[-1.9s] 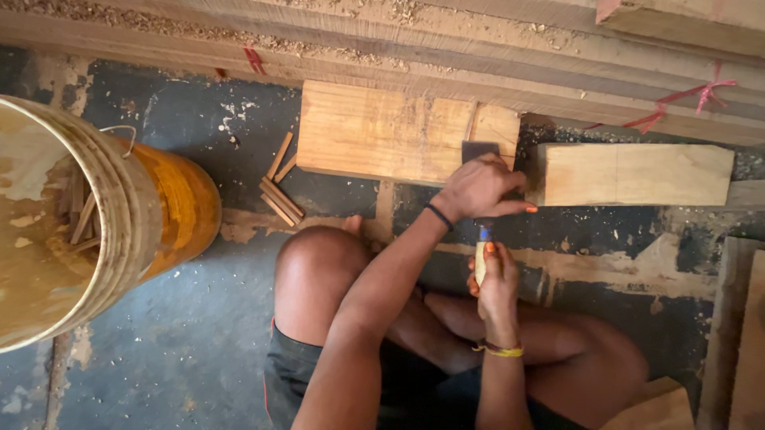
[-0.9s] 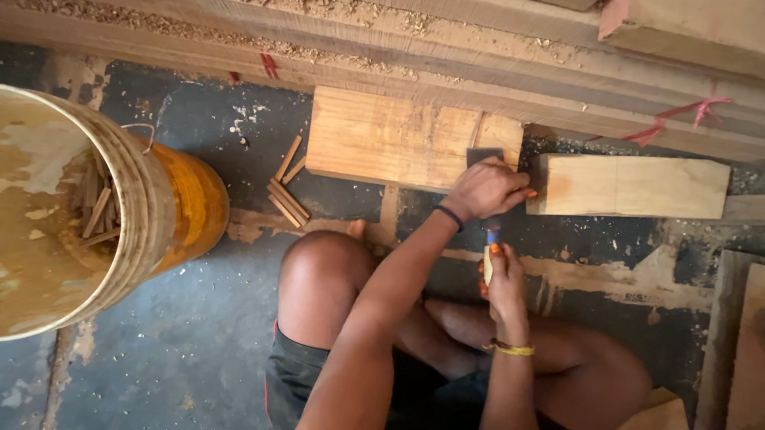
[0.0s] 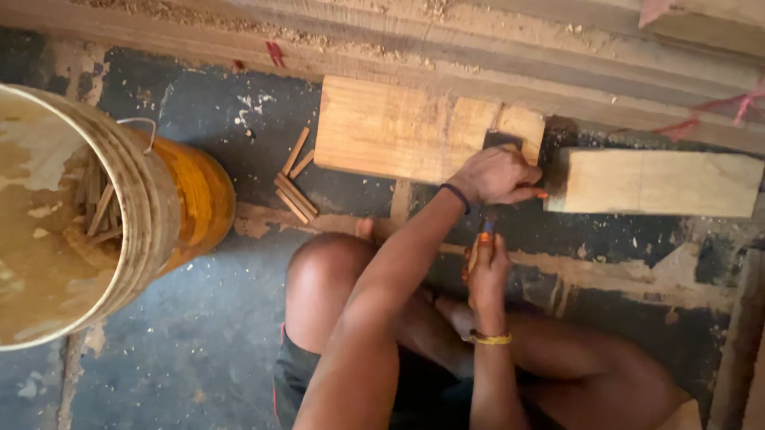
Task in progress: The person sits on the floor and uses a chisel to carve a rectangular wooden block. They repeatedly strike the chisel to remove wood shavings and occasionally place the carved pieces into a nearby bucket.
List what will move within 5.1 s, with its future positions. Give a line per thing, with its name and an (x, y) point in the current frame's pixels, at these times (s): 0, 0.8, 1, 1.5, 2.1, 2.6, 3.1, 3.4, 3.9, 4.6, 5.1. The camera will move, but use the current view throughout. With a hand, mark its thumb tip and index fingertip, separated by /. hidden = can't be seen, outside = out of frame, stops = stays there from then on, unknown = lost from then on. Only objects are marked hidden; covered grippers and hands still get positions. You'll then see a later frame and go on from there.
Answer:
wide-blade chisel with wooden handle: (493, 201) (507, 175) (511, 180) (521, 220) (513, 219) (511, 218) (507, 216) (505, 211) (503, 188) (508, 171) (530, 218)
left hand: (538, 196)/(523, 183) (560, 172)/(538, 160) (565, 179)/(549, 161) (569, 222)/(557, 209) (562, 214)/(547, 209) (561, 211)/(546, 202) (557, 203)/(533, 196) (551, 203)/(532, 194) (551, 179)/(529, 172) (557, 175)/(544, 165) (484, 162)/(492, 132)
right hand: (485, 234)/(477, 246) (500, 209)/(490, 215) (511, 214)/(499, 215) (524, 253)/(510, 259) (520, 254)/(507, 255) (516, 251)/(504, 256) (504, 250)/(495, 253) (499, 244)/(490, 253) (495, 222)/(487, 231) (506, 201)/(493, 203) (522, 253)/(507, 252)

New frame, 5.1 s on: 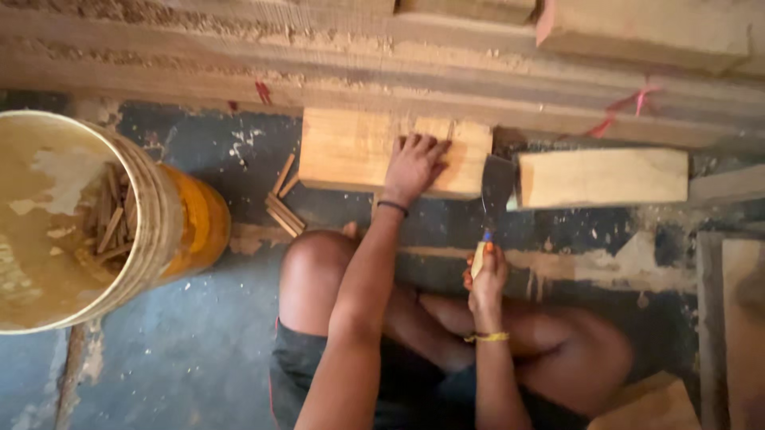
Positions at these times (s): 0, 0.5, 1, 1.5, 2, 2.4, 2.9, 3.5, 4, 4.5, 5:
wide-blade chisel with wooden handle: (493, 214) (474, 212) (478, 209) (481, 209) (468, 207) (469, 208) (466, 207) (463, 197) (464, 183) (482, 178) (558, 240)
left hand: (444, 168)/(446, 142) (448, 155)/(444, 138) (448, 153)/(442, 142) (460, 155)/(448, 123) (509, 202)/(493, 195) (505, 199)/(488, 194) (501, 200)/(487, 190) (499, 192)/(484, 181) (505, 175)/(486, 165) (514, 193)/(520, 172) (456, 150)/(435, 137)
right hand: (491, 245)/(479, 248) (478, 241)/(467, 247) (481, 238)/(472, 243) (486, 238)/(473, 242) (478, 237)/(467, 244) (477, 237)/(468, 244) (469, 234)/(462, 245) (463, 226)/(457, 234) (464, 211)/(456, 219) (484, 211)/(474, 208) (552, 275)/(538, 276)

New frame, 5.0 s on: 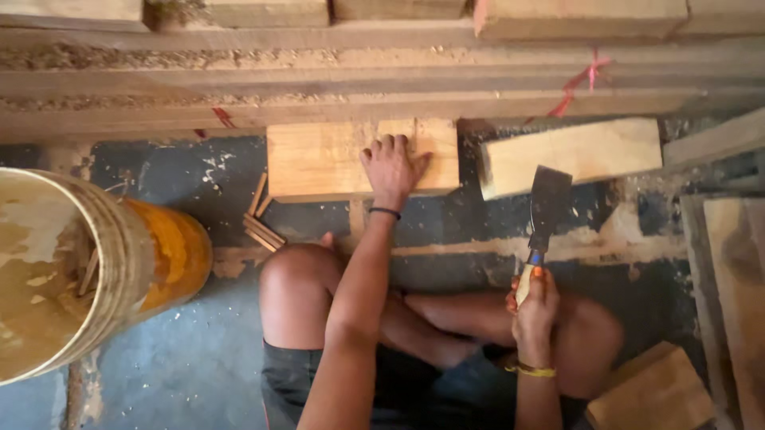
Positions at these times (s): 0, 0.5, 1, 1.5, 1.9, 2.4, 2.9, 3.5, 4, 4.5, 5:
wide-blade chisel with wooden handle: (541, 233) (576, 248) (581, 246) (579, 245) (587, 272) (487, 232) (467, 228) (474, 239) (479, 236) (467, 234) (442, 230)
small thin wooden stick: (414, 136) (444, 141) (552, 153) (559, 161) stops
small thin wooden stick: (263, 233) (263, 233) (263, 233) (263, 233) (263, 233) (263, 233) (261, 212) (331, 165) (412, 133) (413, 139) (401, 137)
left hand: (426, 154)/(404, 144) (438, 154)/(432, 154) (552, 167)/(541, 162) (503, 211)/(492, 192) (219, 258)/(207, 261) (235, 234)/(240, 220) (250, 221)/(250, 222) (333, 189)/(321, 184) (420, 152)/(406, 151) (421, 134)/(402, 147) (482, 228)/(467, 218)
right hand: (540, 269)/(526, 272) (573, 288)/(553, 281) (578, 284)/(557, 276) (572, 280)/(557, 275) (573, 307)/(562, 303) (487, 272)/(482, 270) (469, 268)/(466, 268) (474, 277)/(468, 281) (479, 270)/(471, 274) (469, 266)/(463, 273) (450, 261)/(444, 270)

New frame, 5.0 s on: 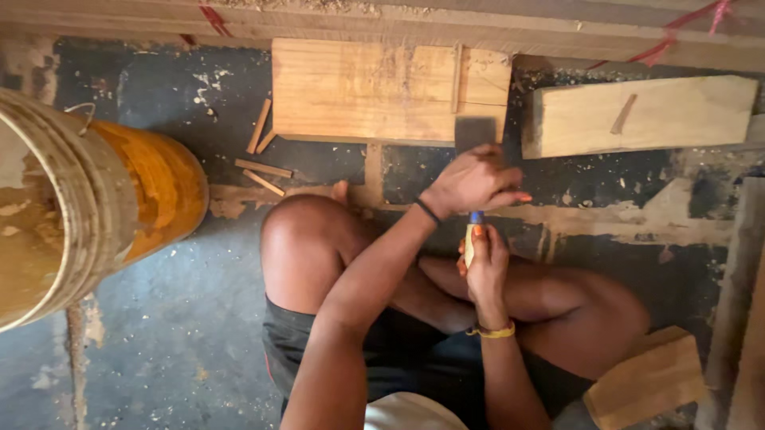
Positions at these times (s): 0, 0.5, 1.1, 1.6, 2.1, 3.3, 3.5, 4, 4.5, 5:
wide-blade chisel with wooden handle: (476, 193) (474, 189) (475, 190) (473, 189) (465, 192) (472, 148) (470, 158) (469, 163) (468, 123) (515, 158)
left hand: (529, 203)/(511, 185) (526, 191)/(500, 186) (525, 190)/(504, 186) (525, 189)/(499, 186) (516, 185)/(488, 176) (523, 141)/(498, 134) (519, 150)/(494, 144) (521, 162)/(491, 152) (527, 112)/(498, 107) (567, 167)/(540, 156)
right hand: (479, 228)/(468, 236) (480, 227)/(468, 237) (481, 228)/(470, 237) (480, 226)/(468, 235) (463, 224)/(454, 229) (469, 179)/(461, 192) (468, 187)/(459, 197) (466, 195)/(459, 205) (469, 155)/(459, 166) (517, 194)/(500, 198)

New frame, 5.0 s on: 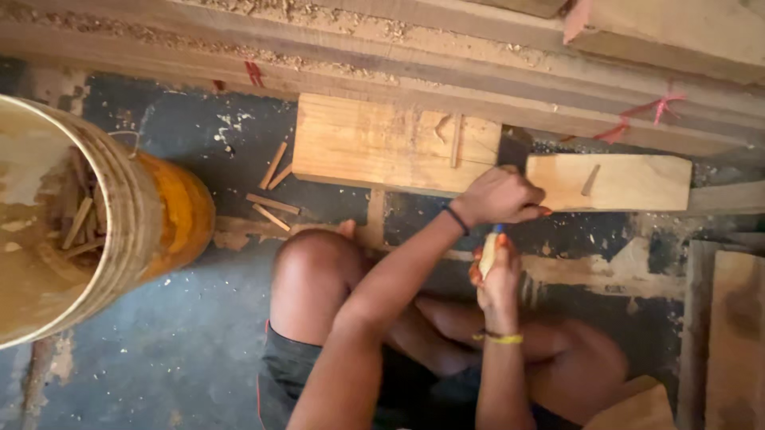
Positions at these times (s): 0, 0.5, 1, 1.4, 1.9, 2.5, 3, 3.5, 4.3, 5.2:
wide-blade chisel with wooden handle: (503, 205) (475, 231) (477, 227) (476, 227) (477, 226) (476, 227) (466, 225) (464, 215) (462, 192) (464, 169)
left hand: (547, 214)/(524, 204) (520, 233)/(503, 220) (521, 225)/(496, 223) (519, 224)/(495, 222) (520, 224)/(495, 223) (520, 220)/(489, 216) (510, 220)/(481, 212) (507, 214)/(476, 205) (504, 193)/(474, 184) (504, 182)/(496, 167)
right hand: (505, 237)/(489, 240) (484, 260)/(471, 266) (485, 256)/(473, 257) (484, 258)/(472, 262) (484, 256)/(473, 261) (480, 255)/(470, 260) (464, 251)/(457, 263) (459, 242)/(451, 249) (458, 219)/(449, 230) (469, 198)/(456, 202)

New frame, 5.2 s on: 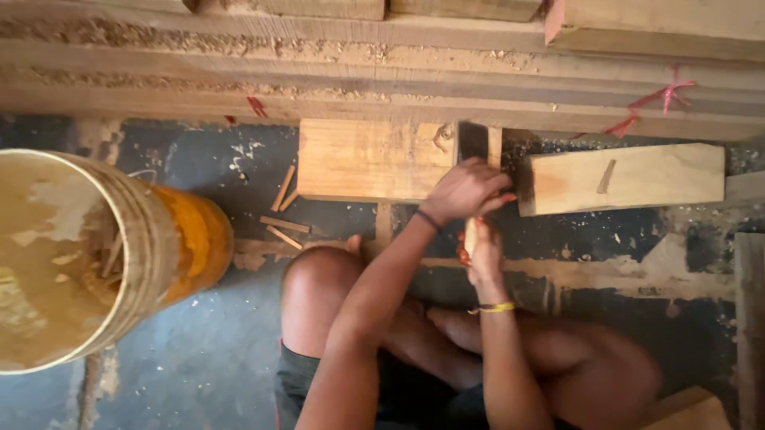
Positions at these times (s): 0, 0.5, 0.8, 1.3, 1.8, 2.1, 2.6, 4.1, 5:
wide-blade chisel with wooden handle: (472, 189) (499, 229) (498, 230) (498, 234) (496, 234) (494, 234) (494, 234) (474, 242) (469, 222)
left hand: (511, 201)/(502, 186) (463, 185)/(459, 155) (460, 183)/(456, 156) (459, 182)/(452, 160) (461, 181)/(463, 157) (462, 181)/(464, 159) (464, 178)/(459, 153) (521, 241)/(490, 234) (513, 217)/(490, 212)
right hand: (481, 217)/(468, 221) (497, 255)/(486, 264) (486, 259)/(485, 267) (487, 261)/(487, 269) (482, 262)/(484, 268) (481, 263)/(483, 270) (481, 266)/(481, 269) (486, 276)/(471, 283) (472, 255)/(459, 264)

